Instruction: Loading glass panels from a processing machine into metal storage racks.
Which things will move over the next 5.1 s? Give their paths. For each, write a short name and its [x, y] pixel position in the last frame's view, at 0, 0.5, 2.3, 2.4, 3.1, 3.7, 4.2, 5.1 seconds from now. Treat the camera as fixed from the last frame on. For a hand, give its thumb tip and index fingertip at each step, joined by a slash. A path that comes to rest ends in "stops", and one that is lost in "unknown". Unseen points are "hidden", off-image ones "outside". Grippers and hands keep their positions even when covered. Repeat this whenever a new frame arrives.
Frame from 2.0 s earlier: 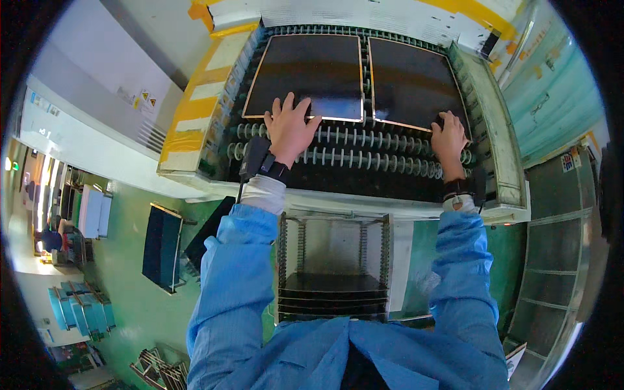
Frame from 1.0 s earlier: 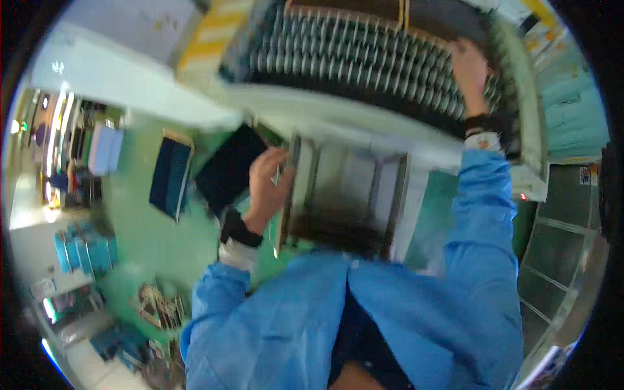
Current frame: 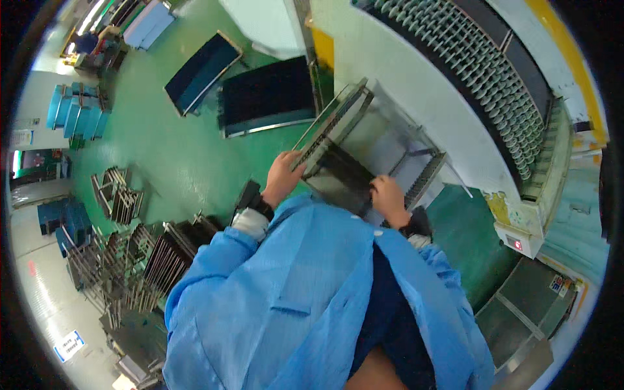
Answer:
black panel with copper edge: [338, 175] [371, 159] [440, 36] [454, 41] [450, 25] [462, 23] [474, 11] [474, 11]
black panel with copper edge: [348, 163] [390, 135] [513, 101] [519, 111] [522, 102] [522, 97] [534, 75] [534, 75]
black panel with copper edge: hidden hidden hidden hidden [344, 187] [344, 187] [344, 187] [355, 161]
left hand: [304, 167]/[298, 155] [316, 147]/[307, 131] [409, 37]/[407, 37] [418, 41]/[416, 40] [444, 56]/[443, 37] [456, 56]/[456, 35] [303, 112]/[300, 104] [295, 155]/[294, 153]
right hand: [374, 191]/[373, 184] [423, 191]/[427, 193] [495, 135]/[511, 129] [493, 131]/[508, 125] [496, 119]/[511, 118] [498, 106]/[512, 106] [367, 182]/[369, 168] [394, 208]/[395, 205]

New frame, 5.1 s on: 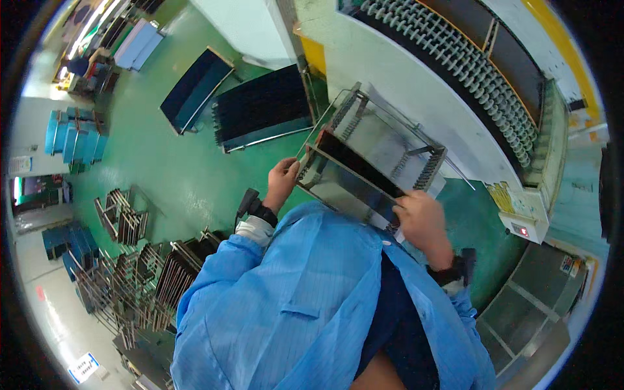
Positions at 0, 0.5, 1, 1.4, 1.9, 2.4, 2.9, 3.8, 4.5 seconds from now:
black panel with copper edge: [359, 164] [413, 103] [392, 57] [422, 51] [435, 38] [441, 33] [431, 14] stops
black panel with copper edge: [348, 190] [416, 104] [441, 104] [491, 138] [503, 118] [509, 110] [506, 92] stops
empty slotted metal rack: [375, 156] [375, 156] [375, 156] [375, 156] [375, 156] [375, 156] [378, 160] [366, 174] [372, 176]
left hand: [299, 163]/[297, 161] [332, 134]/[343, 134] [341, 89]/[349, 87] [344, 61]/[350, 60] [365, 43]/[368, 38] [371, 38]/[373, 42] [345, 192]/[336, 194] [360, 240]/[358, 240] [361, 233]/[366, 243]
right hand: [400, 208]/[401, 204] [460, 145]/[455, 140] [479, 151]/[476, 144] [484, 205]/[477, 204] [508, 187]/[503, 189] [513, 177]/[505, 180] [442, 149]/[434, 155] [422, 136]/[423, 138] [424, 128]/[423, 127]

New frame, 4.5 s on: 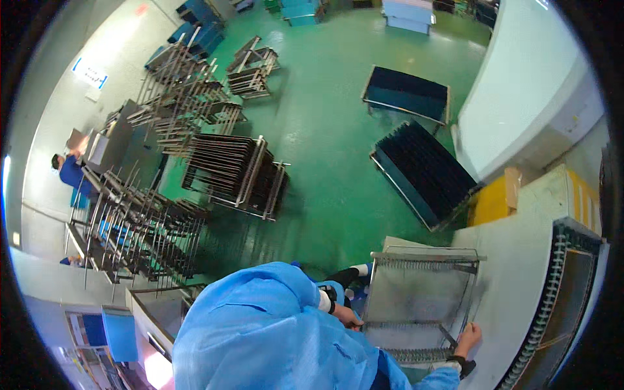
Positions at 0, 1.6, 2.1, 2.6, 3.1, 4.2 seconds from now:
empty slotted metal rack: [419, 307] [422, 304] [418, 302] [420, 295] [419, 191] [283, 38]
left hand: [364, 323]/[357, 332] [412, 260]/[421, 239] [419, 262]/[423, 243] [433, 256]/[427, 250] [369, 154]/[365, 163] [254, 66]/[256, 67]
right hand: [471, 323]/[471, 322] [476, 305]/[474, 309] [474, 323]/[476, 320] [416, 339]/[429, 342] [403, 275]/[411, 275] [325, 38]/[327, 39]

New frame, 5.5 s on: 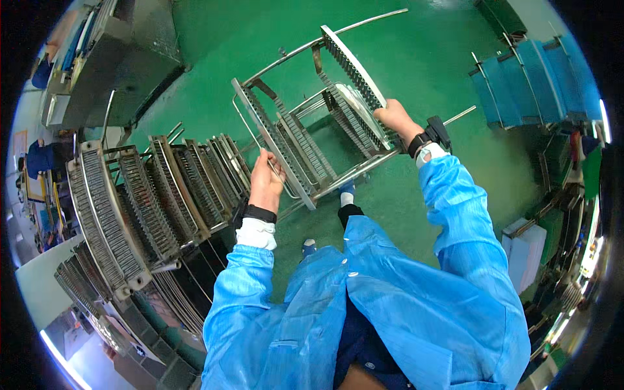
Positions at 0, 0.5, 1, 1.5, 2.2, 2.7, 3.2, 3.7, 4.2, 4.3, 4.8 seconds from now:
empty slotted metal rack: [314, 119] [331, 115] [324, 131] [321, 134] [315, 135] [324, 135] [326, 142] [329, 191] hidden hidden hidden
left hand: [262, 148]/[269, 156] [279, 135]/[285, 139] [281, 154]/[289, 164] [277, 146]/[283, 155] [264, 152]/[258, 154] [306, 182]/[300, 170] [296, 159]/[293, 149] [320, 226]/[312, 216] [343, 304]/[346, 293] [354, 295]/[360, 286] [311, 367]/[314, 362]
right hand: [377, 112]/[378, 109] [374, 102]/[378, 103] [361, 112]/[375, 113] [364, 123]/[378, 126] [347, 134]/[361, 124] [390, 255]/[390, 256] [309, 327]/[301, 331] [296, 334]/[293, 331] [254, 332]/[251, 329] [250, 322]/[248, 318] [214, 308]/[217, 306]

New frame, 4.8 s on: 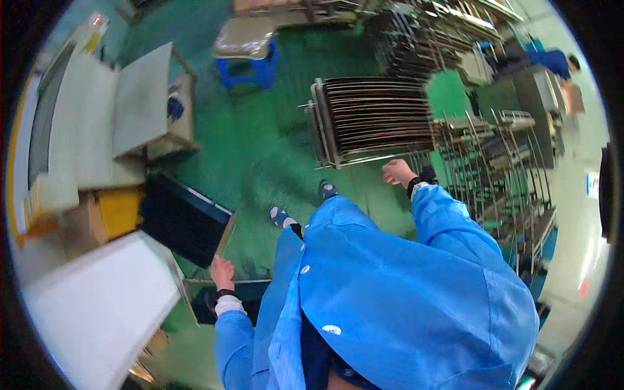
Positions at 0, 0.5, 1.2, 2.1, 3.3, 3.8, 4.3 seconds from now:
metal rack full of black panels: [375, 117] [368, 127] [371, 128] [334, 121] [125, 88] stops
left hand: [215, 256]/[224, 259] [306, 133]/[305, 143] [324, 120]/[312, 132] [264, 96]/[265, 112] [105, 145]/[112, 139] [117, 150]/[126, 148] [180, 135]/[195, 139]
right hand: [384, 168]/[384, 171] [435, 120]/[436, 126] [434, 107]/[431, 115] [425, 108]/[420, 120] [119, 40]/[131, 39] [118, 48]/[118, 49] [143, 52]/[129, 61]

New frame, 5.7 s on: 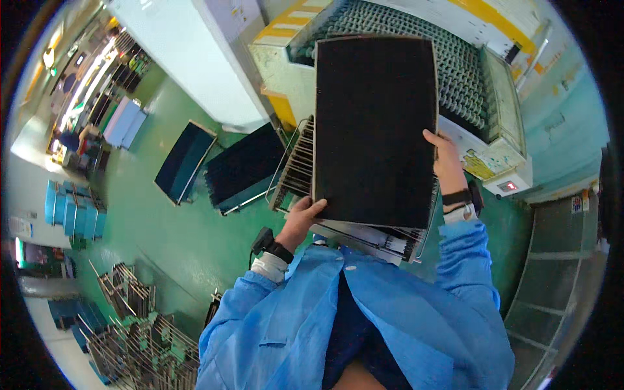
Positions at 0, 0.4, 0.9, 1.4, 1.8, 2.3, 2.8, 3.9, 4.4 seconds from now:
long black panel with copper edge: [374, 132] [377, 127] [377, 104] [361, 56] [364, 45] [374, 37] [379, 32] [410, 68] [410, 68]
long black panel with copper edge: [378, 132] [382, 119] [440, 124] [451, 87] [452, 69] [451, 59] [451, 52] [435, 68] [435, 68]
left hand: [325, 201]/[328, 200] [314, 180]/[317, 179] [305, 134]/[311, 135] [301, 85]/[304, 84] [306, 77]/[303, 68] [367, 84]/[360, 66] [373, 72]/[366, 57] [275, 207]/[271, 202] [289, 232]/[285, 226]
right hand: [428, 136]/[426, 131] [429, 164]/[417, 160] [450, 171]/[440, 166] [488, 154]/[481, 150] [472, 141]/[465, 142] [439, 111]/[452, 102] [439, 102]/[452, 95] [353, 231]/[352, 215] [354, 243]/[351, 223]

